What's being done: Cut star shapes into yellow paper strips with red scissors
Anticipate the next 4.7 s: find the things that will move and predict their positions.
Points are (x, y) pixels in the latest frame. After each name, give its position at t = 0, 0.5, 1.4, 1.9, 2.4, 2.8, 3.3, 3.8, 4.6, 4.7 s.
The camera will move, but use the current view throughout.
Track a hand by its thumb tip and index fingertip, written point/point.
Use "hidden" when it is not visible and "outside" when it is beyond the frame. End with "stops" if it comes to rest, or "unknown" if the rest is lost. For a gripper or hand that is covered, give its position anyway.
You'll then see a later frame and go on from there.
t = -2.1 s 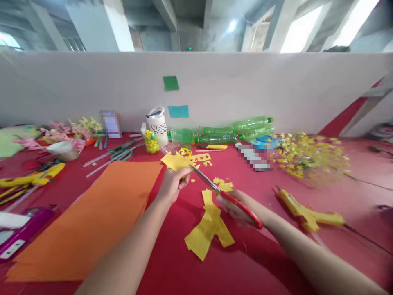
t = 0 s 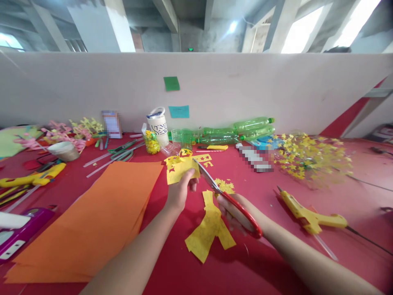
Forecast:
yellow paper strip with star cutouts: (182, 171) (183, 170) (178, 162) (181, 154) (184, 153) (185, 152) (185, 153) (185, 153) (182, 156) (183, 156)
left hand: (193, 170)/(196, 181) (195, 171)/(196, 178) (192, 167)/(192, 170) (189, 166)/(186, 169) (189, 165)/(185, 170) (188, 165)/(184, 170) (188, 166)/(183, 171) (188, 166)/(183, 171) (189, 167)/(187, 171) (190, 167)/(187, 172)
right hand: (215, 194)/(226, 213) (215, 194)/(227, 213) (211, 201)/(225, 214) (212, 203)/(226, 214) stops

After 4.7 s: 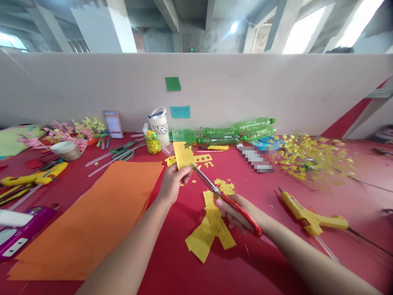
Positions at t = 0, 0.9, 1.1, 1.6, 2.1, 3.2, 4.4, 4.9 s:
yellow paper strip with star cutouts: (184, 156) (183, 158) (183, 158) (187, 154) (194, 154) (199, 163) (195, 154) (195, 154)

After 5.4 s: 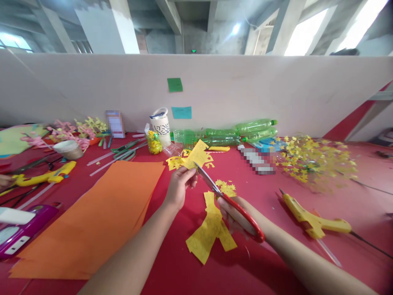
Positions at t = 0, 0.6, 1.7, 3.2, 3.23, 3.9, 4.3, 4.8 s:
yellow paper strip with star cutouts: (197, 155) (203, 165) (196, 167) (197, 166) (197, 166) (207, 167) (208, 166) (202, 171)

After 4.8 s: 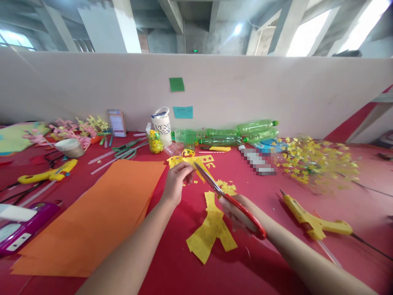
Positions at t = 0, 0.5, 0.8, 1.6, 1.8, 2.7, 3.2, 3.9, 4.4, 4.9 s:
yellow paper strip with star cutouts: (203, 170) (203, 170) (197, 174) (196, 179) (196, 179) (194, 177) (194, 177) (193, 178) (193, 177) (198, 176)

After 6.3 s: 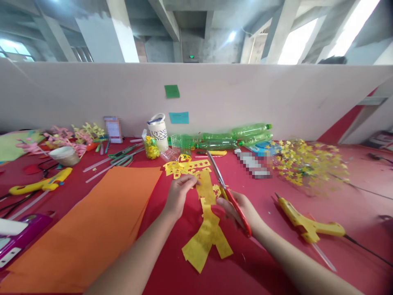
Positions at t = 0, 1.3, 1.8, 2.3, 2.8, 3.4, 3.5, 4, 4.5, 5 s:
red-handled scissors: (226, 191) (244, 180) (245, 180) (229, 190) (221, 195) (220, 200) stops
yellow paper strip with star cutouts: (207, 187) (228, 181) (229, 181) (214, 189) (190, 176) (191, 180) stops
left hand: (196, 179)/(198, 183) (215, 187)/(212, 191) (210, 202)/(205, 191) (216, 186)/(214, 189) (192, 170)/(191, 171) (194, 171)/(192, 168) (194, 171)/(192, 168) (194, 171)/(193, 169) stops
right hand: (214, 201)/(226, 209) (232, 189)/(239, 192) (233, 187)/(239, 191) (218, 198)/(225, 204) (214, 207)/(229, 213) (214, 209)/(223, 218) (214, 208)/(223, 218) (212, 207)/(222, 220) (212, 207)/(226, 219) (211, 208)/(228, 218)

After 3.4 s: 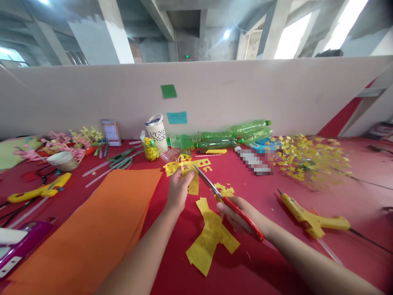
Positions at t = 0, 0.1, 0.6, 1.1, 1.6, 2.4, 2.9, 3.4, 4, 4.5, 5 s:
yellow paper strip with star cutouts: (192, 180) (192, 181) (193, 180) (193, 180) (193, 181) (201, 177) (202, 177) (203, 178) (188, 181) stops
left hand: (194, 171)/(192, 168) (194, 171)/(193, 168) (194, 170)/(194, 169) (194, 170)/(193, 169) (194, 171)/(193, 171) (195, 171)/(194, 175) (195, 171)/(195, 176) (195, 172)/(193, 175) (189, 169)/(185, 169) (190, 169)/(187, 168) (186, 166)/(185, 167)
right hand: (216, 208)/(226, 217) (216, 207)/(226, 216) (214, 206)/(225, 219) (215, 206)/(229, 218) (214, 207)/(231, 217) (215, 202)/(226, 220) (212, 204)/(228, 221) (211, 206)/(230, 220) (212, 205)/(229, 218) (216, 206)/(227, 218) (216, 199)/(230, 217)

